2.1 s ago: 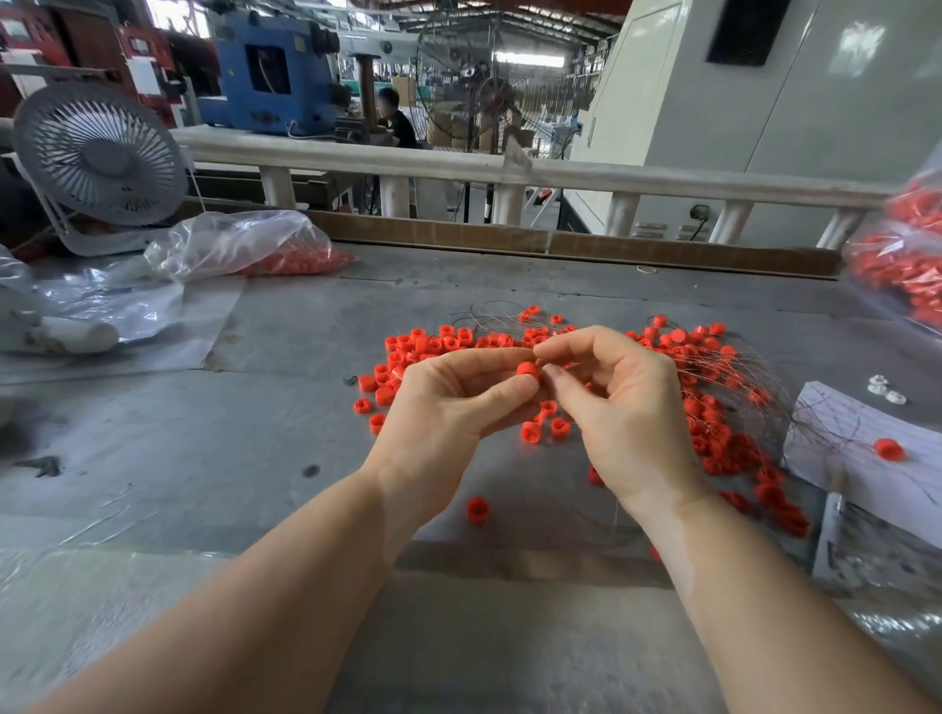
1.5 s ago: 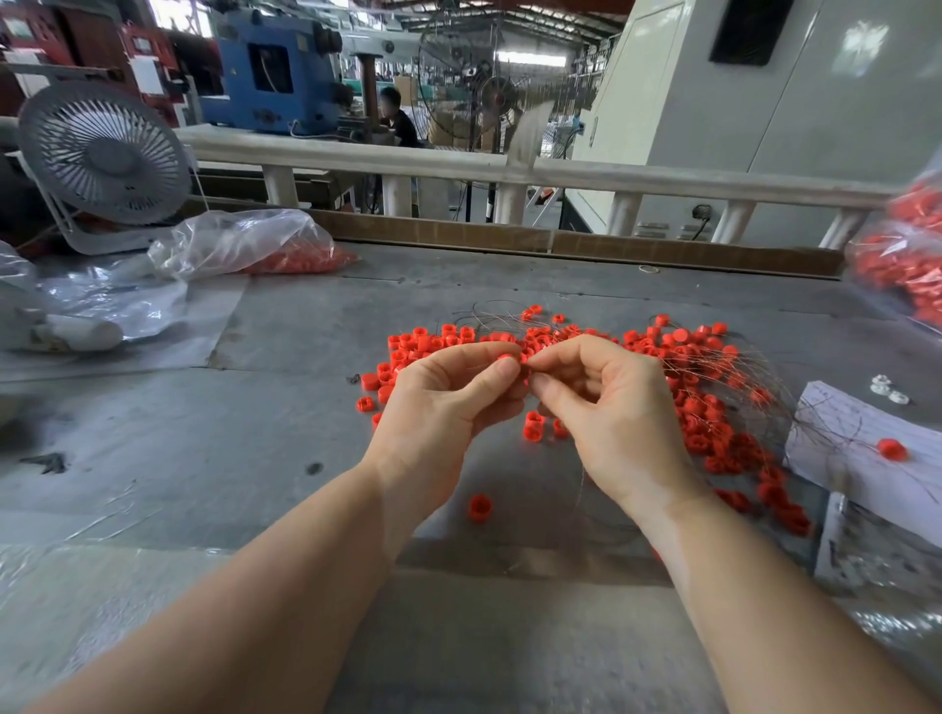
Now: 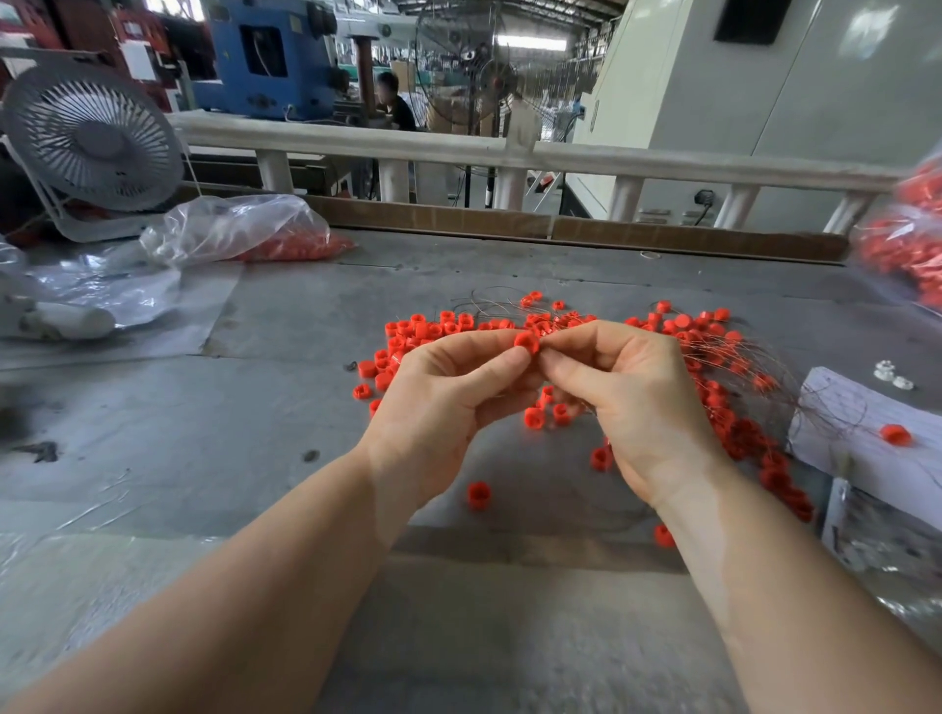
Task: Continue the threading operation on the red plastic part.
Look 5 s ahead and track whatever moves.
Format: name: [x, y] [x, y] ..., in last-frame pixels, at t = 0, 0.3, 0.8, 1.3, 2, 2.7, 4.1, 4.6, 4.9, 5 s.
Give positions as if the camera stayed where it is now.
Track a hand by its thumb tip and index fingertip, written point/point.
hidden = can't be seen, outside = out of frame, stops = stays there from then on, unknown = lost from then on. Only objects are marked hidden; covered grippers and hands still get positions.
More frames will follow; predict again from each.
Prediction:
red plastic seal with thin wire: [525, 342] [528, 339] [537, 343] [528, 340] [524, 342] [527, 340] [520, 354] [591, 274] [674, 265] [672, 279]
left hand: [524, 359]/[542, 345] [526, 348]/[537, 355] [535, 355]/[555, 327] [527, 351]/[541, 351] [527, 350]/[531, 354] [529, 359]/[538, 347] [492, 335]/[497, 354] [483, 317]/[500, 335] [492, 325]/[508, 341] [494, 328]/[508, 340]
right hand: [532, 352]/[533, 349] [528, 349]/[526, 334] [537, 353]/[531, 361] [525, 348]/[519, 363] [524, 347]/[516, 364] [527, 347]/[515, 357] [529, 367]/[521, 361] [630, 352]/[621, 288] [710, 337]/[699, 284] [718, 350]/[713, 287]

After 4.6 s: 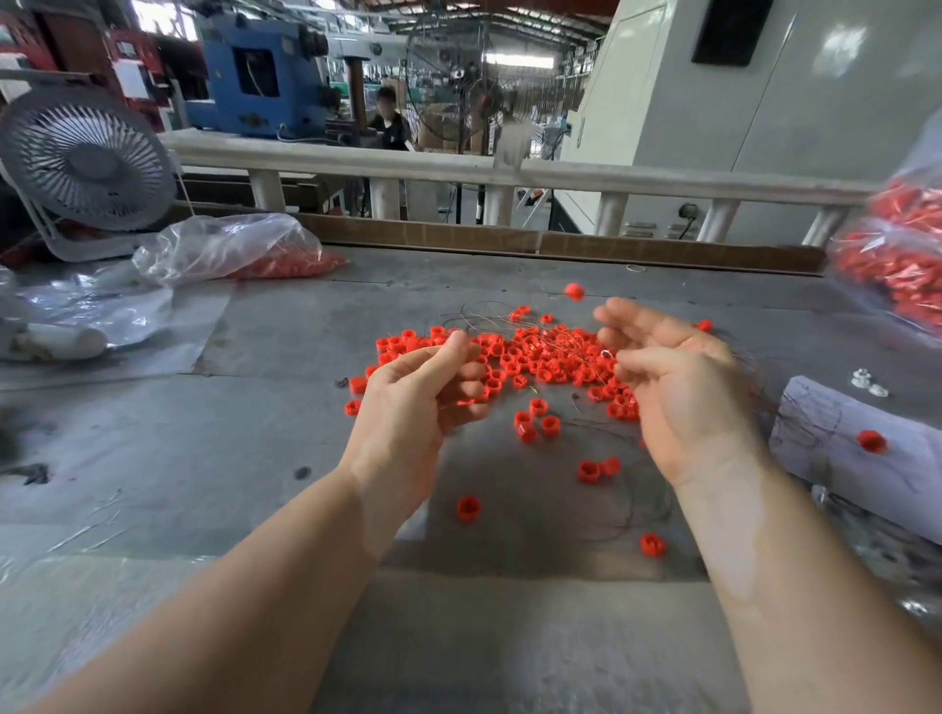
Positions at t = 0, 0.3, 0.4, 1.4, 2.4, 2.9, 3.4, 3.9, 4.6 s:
red plastic seal with thin wire: [574, 291] [654, 281] [653, 294] hidden hidden hidden hidden hidden hidden
red plastic seal with thin wire: [468, 508] [468, 508] [468, 508] hidden [494, 477] [527, 435] [523, 439] [523, 439] [518, 444]
left hand: [470, 334]/[486, 351] [478, 342]/[495, 357] [481, 345]/[495, 356] [532, 517]/[527, 473] [510, 403]/[500, 396] [518, 426]/[505, 412] [517, 402]/[518, 377] [522, 412]/[519, 384] [508, 406]/[503, 382]
right hand: [613, 366]/[603, 305] [690, 350]/[678, 299] [698, 363]/[692, 301] [629, 364]/[611, 341] [518, 402]/[510, 408] [531, 372]/[521, 375] [546, 350]/[543, 350] [574, 330]/[569, 327] [546, 359]/[542, 369]

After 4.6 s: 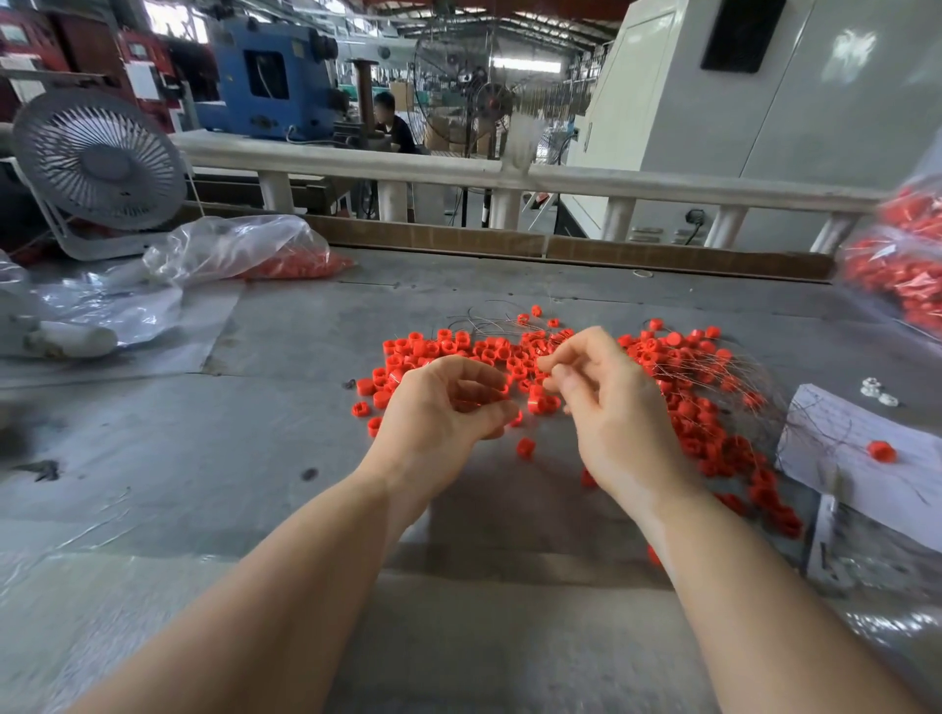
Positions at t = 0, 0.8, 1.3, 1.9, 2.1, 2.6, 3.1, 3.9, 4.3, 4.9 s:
red plastic seal with thin wire: [525, 449] [541, 434] [533, 441] [523, 450] [527, 446] [540, 436] [531, 441] [542, 435] [535, 439] [534, 443]
red plastic cap: hidden [504, 384] [507, 374] [505, 375] [505, 376] [503, 373] [508, 365] [508, 363] [513, 369] [515, 371]
left hand: [515, 410]/[511, 386] [517, 396]/[518, 368] [509, 382]/[511, 357] [521, 395]/[515, 348] [523, 396]/[513, 351] [523, 392]/[516, 360] [501, 372]/[509, 351] [514, 382]/[507, 329] [513, 386]/[510, 336] [503, 366]/[515, 339]
right hand: [553, 364]/[550, 374] [568, 352]/[559, 352] [541, 366]/[532, 365] [550, 362]/[533, 362] [549, 364]/[536, 359] [544, 366]/[531, 367] [544, 362]/[533, 366] [544, 367]/[531, 374] [531, 380]/[519, 381] [531, 383]/[523, 386]

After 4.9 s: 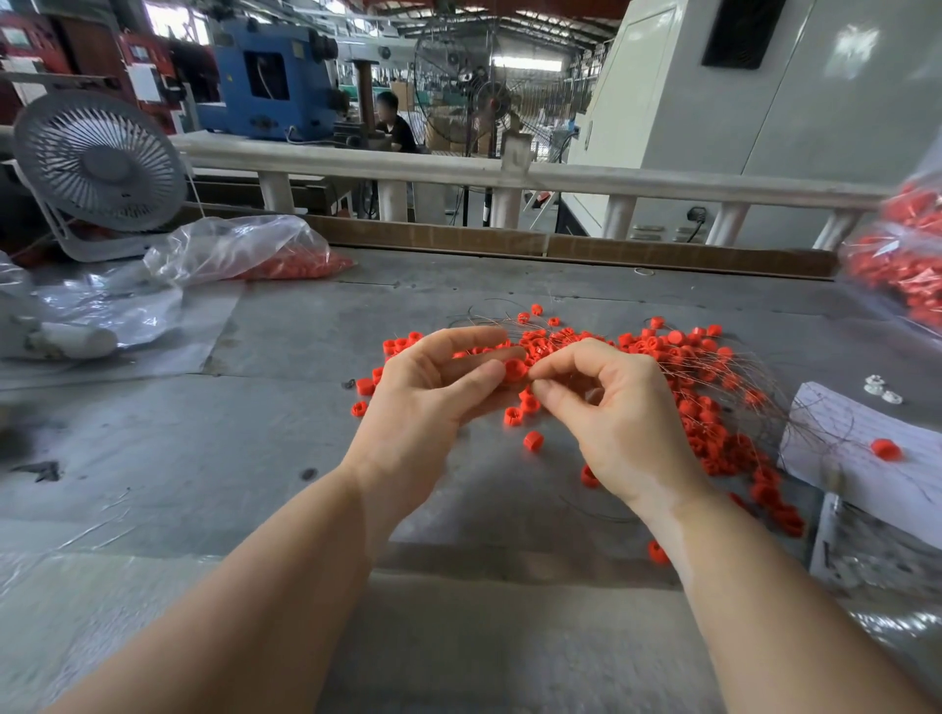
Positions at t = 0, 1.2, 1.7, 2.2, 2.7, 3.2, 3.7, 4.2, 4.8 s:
red plastic cap: [514, 369] [519, 369] [515, 373] [519, 377] [521, 371] [520, 371] [513, 368] [494, 354] [487, 357]
left hand: [502, 365]/[513, 338] [499, 384]/[521, 357] [502, 382]/[522, 365] [508, 389]/[531, 362] [507, 387]/[537, 364] [514, 378]/[538, 360] [506, 380]/[529, 358] [488, 368]/[510, 346] [483, 364]/[501, 348]
right hand: [530, 382]/[522, 385] [525, 380]/[527, 385] [525, 384]/[524, 388] [526, 382]/[522, 386] [523, 387]/[528, 373] [517, 386]/[531, 382] [514, 389]/[527, 380] [548, 391]/[546, 387] [646, 404]/[617, 386]

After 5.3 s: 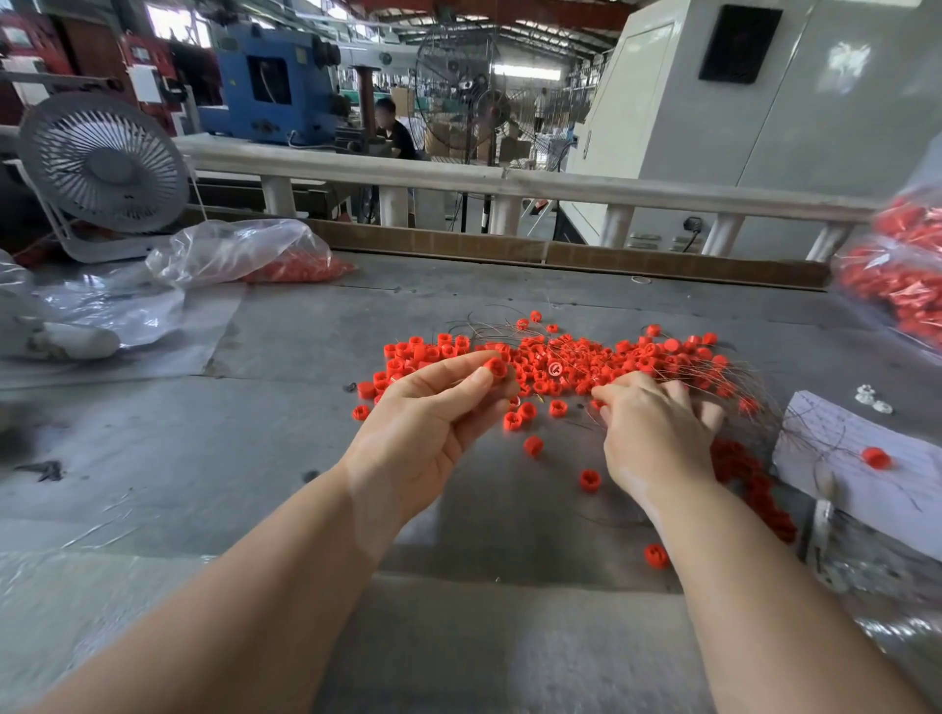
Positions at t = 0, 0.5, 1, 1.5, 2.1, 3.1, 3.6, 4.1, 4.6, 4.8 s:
red plastic cap: [496, 368] [503, 373] [502, 374] [503, 371] [513, 376] stops
small red plastic insert: hidden hidden [590, 421] [590, 423] [551, 367] [538, 367] [537, 361] [523, 371] [517, 374] [517, 375]
left hand: [494, 375]/[512, 361] [498, 380]/[515, 364] [498, 380]/[514, 365] [499, 380]/[518, 365] [506, 385]/[524, 366] stops
right hand: [620, 403]/[591, 390] [611, 396]/[597, 385] [653, 394]/[626, 347] [604, 414]/[582, 406] [540, 372]/[545, 359] [537, 372]/[534, 361] [536, 372]/[538, 364] [530, 375]/[526, 367] [532, 378]/[524, 378] [531, 379]/[526, 379]

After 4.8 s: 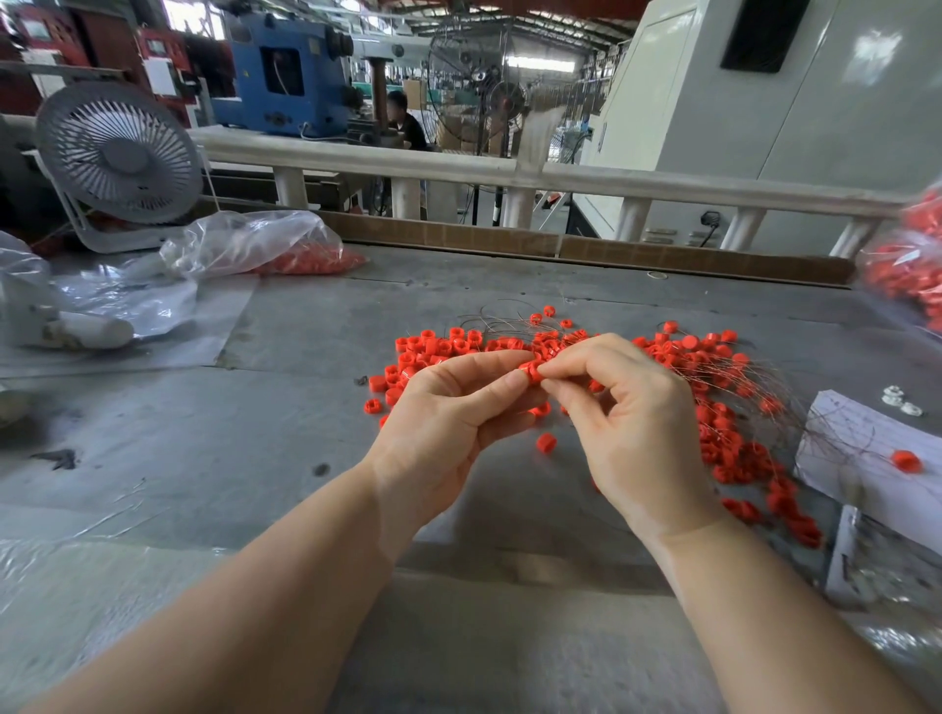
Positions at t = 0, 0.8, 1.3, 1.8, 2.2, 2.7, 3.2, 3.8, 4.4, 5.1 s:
red plastic cap: [531, 371] [532, 371] [535, 371] [546, 382] [552, 372] [550, 378] [539, 372] [537, 377] [532, 381] hidden
small red plastic insert: [537, 371] [539, 370] [542, 370] [552, 382] [559, 372] [556, 378] [546, 372] hidden hidden hidden
left hand: [526, 377]/[540, 359] [527, 381]/[544, 367] [524, 377]/[545, 359] [504, 404]/[551, 373] [490, 411]/[562, 376] [498, 404]/[558, 374] [536, 380]/[547, 367] [538, 389]/[538, 373] [526, 383]/[526, 373] [501, 348]/[506, 354]
right hand: [547, 375]/[542, 375] [550, 374]/[540, 376] [546, 374]/[537, 375] [539, 389]/[547, 386] [549, 377]/[552, 379] [550, 380]/[558, 387] [540, 382]/[555, 365] [534, 388]/[539, 377] [540, 390]/[531, 373] [627, 342]/[626, 350]

